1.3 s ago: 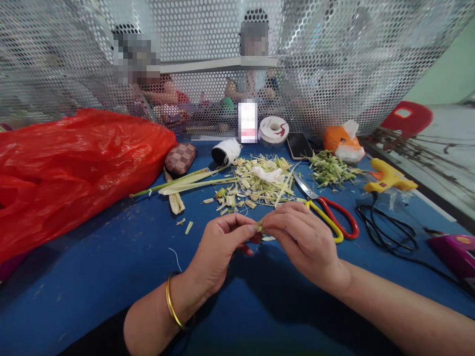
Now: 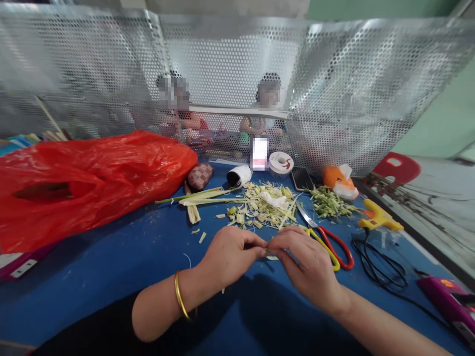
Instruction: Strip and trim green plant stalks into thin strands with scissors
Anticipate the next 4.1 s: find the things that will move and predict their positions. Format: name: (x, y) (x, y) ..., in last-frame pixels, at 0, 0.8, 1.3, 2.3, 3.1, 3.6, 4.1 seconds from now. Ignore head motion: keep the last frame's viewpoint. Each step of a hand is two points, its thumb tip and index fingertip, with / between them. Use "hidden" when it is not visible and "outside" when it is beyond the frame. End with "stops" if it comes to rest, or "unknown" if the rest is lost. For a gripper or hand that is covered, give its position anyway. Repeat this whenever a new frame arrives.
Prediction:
small green stalk piece: (266, 250) (234, 188) (224, 167) (204, 150) (199, 146) (227, 170) hidden
spool of white thread: (239, 176) (235, 171) (230, 164) (221, 161) (221, 161) (233, 174) hidden
left hand: (266, 251)/(273, 252) (237, 188)/(239, 189) (225, 168)/(225, 169) (204, 153)/(205, 151) (200, 151)/(201, 152) (230, 173)/(229, 174) unknown
right hand: (276, 246)/(271, 255) (241, 180)/(240, 181) (233, 167)/(235, 170) (232, 177)/(230, 176) (234, 179)/(233, 183) (234, 206)/(230, 209) (231, 208)/(228, 213)

